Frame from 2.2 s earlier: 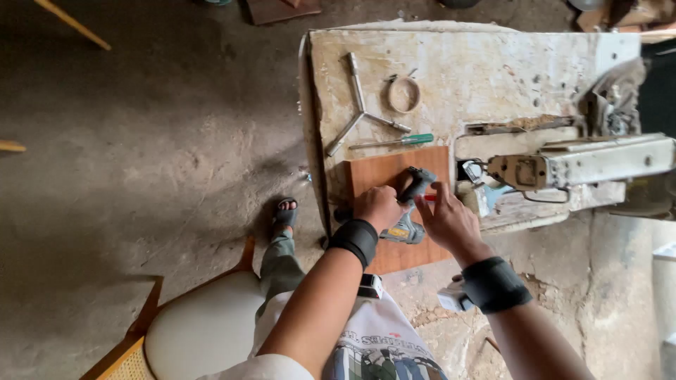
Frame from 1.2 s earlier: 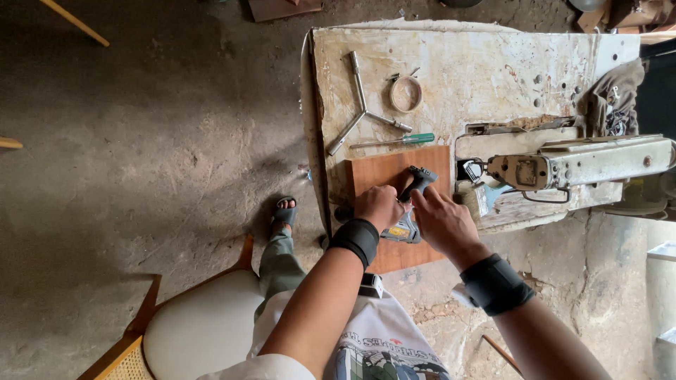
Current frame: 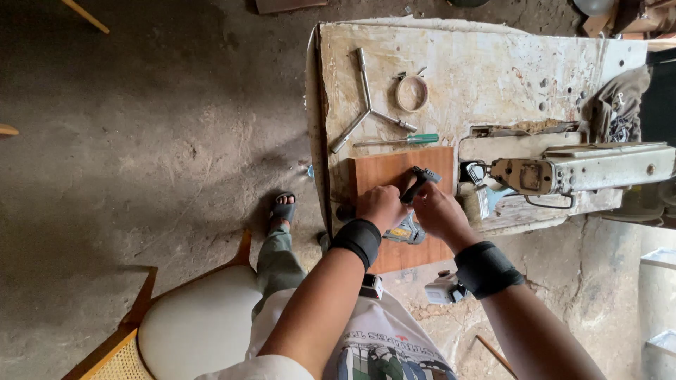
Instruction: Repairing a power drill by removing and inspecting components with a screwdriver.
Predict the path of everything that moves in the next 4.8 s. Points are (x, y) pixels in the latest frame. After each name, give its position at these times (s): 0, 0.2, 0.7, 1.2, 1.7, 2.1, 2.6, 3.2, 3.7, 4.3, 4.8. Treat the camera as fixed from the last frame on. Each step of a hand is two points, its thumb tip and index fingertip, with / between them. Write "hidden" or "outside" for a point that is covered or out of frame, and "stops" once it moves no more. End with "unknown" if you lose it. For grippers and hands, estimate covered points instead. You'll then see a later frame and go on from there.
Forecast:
right hand: (420, 205)/(421, 202) (417, 205)/(427, 193) (414, 210)/(421, 200) (415, 209)/(419, 191) (413, 196)/(423, 188) (412, 207)/(418, 195) (411, 197)/(420, 190) (412, 211)/(415, 197) (414, 202)/(422, 190) (409, 202)/(417, 194) (418, 210)/(413, 193)

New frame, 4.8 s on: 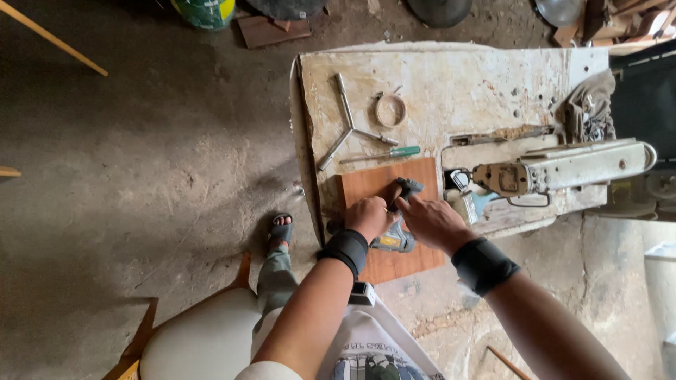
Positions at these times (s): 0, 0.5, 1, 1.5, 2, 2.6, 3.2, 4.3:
right hand: (409, 219)/(403, 203) (404, 214)/(412, 197) (402, 213)/(409, 204) (404, 218)/(408, 204) (405, 206)/(411, 199) (409, 222)/(408, 209) (403, 220)/(404, 204) (402, 210)/(410, 202)

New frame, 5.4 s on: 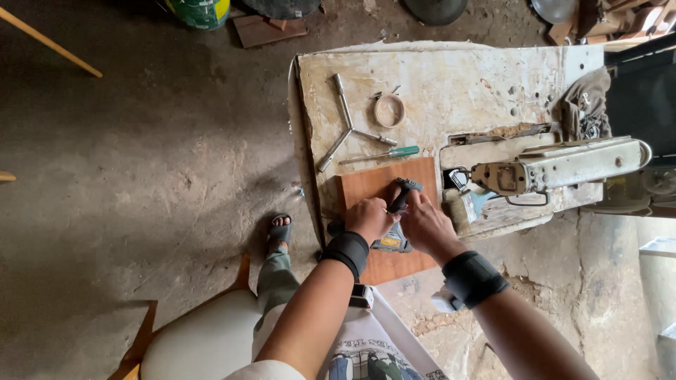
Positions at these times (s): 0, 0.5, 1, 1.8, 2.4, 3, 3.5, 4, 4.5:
gray cordless power drill: (394, 226) (395, 226) (396, 227) (396, 226) (395, 224) (395, 226) (395, 225) (395, 229) (406, 233)
small red-handled screwdriver: hidden hidden hidden hidden hidden (405, 217) (415, 221) (426, 226) (435, 240)
left hand: (400, 217)/(384, 216) (397, 215)/(386, 214) (402, 215)/(387, 215) (398, 216)/(385, 215) (400, 216)/(384, 214) (401, 216)/(384, 216) (400, 210)/(386, 213) (402, 229)/(389, 219) (409, 237)/(398, 228)
right hand: (404, 215)/(412, 201) (404, 206)/(411, 202) (404, 220)/(407, 208) (401, 219)/(405, 206) (403, 217)/(408, 206) (400, 217)/(413, 199) (402, 207)/(409, 203) (419, 226)/(420, 221) (428, 239)/(428, 234)

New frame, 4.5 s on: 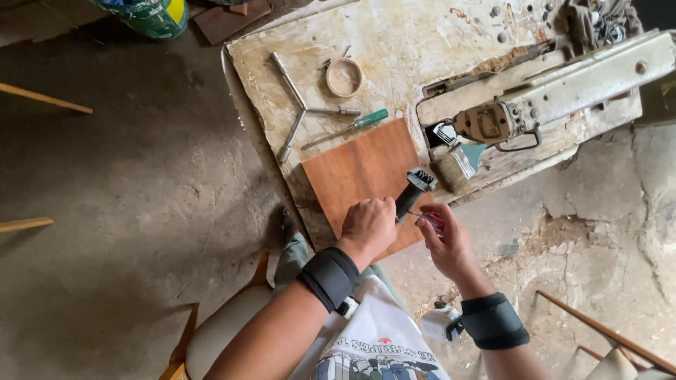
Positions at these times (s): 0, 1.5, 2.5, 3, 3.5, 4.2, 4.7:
gray cordless power drill: (396, 218) (372, 198) (372, 208) stops
left hand: (399, 222)/(387, 214) (379, 196)/(365, 178) (380, 207)/(371, 190) stops
right hand: (419, 221)/(421, 214) (379, 187)/(383, 177) (384, 190)/(389, 181) (382, 200)/(380, 187) (382, 199)/(383, 187) (386, 192)/(395, 182) (385, 199)/(391, 187)

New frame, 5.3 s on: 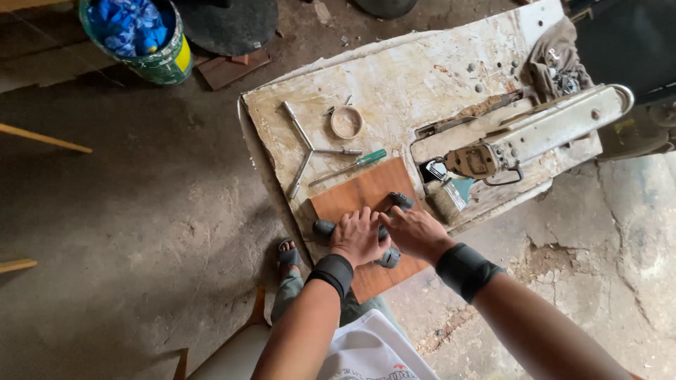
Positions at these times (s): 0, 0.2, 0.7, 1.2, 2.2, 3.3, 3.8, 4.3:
small red-handled screwdriver: hidden hidden hidden hidden hidden (391, 247) (412, 321) (429, 307)
left hand: (386, 236)/(374, 221) (385, 237)/(374, 220) (386, 239)/(374, 221) (387, 239)/(374, 223) (386, 244)/(375, 226) (323, 126)/(328, 116) (327, 125)/(326, 123) (326, 131)/(324, 123)
right hand: (392, 233)/(384, 215) (387, 228)/(392, 219) (391, 232)/(389, 219) (388, 221)/(395, 215) (385, 231)/(388, 221) (384, 246)/(391, 241) (404, 313)/(412, 310) (422, 300)/(428, 298)

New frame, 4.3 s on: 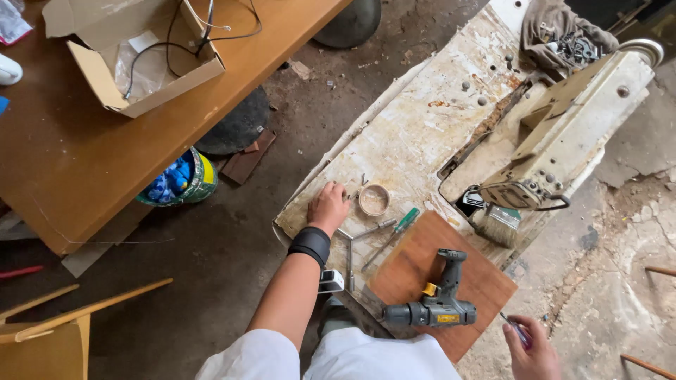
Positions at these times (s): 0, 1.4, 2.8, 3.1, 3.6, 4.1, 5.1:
small red-handled screwdriver: (518, 330) (549, 334) (512, 306) (521, 297) (505, 287) (467, 279) (444, 275)
small dark bolt: (348, 196) hidden (453, 328) (391, 352) hidden hidden hidden
left hand: (350, 204)/(345, 197) (341, 207)/(331, 206) (448, 323)/(444, 316) (388, 346)/(384, 339) (412, 328)/(403, 311) (456, 322)/(436, 279) (450, 331)/(425, 284)
right hand: (508, 327)/(513, 320) (535, 332)/(545, 322) (503, 311)/(499, 308) (511, 301)/(509, 299) (494, 293)/(492, 288) (461, 283)/(462, 275) (442, 282)/(445, 278)

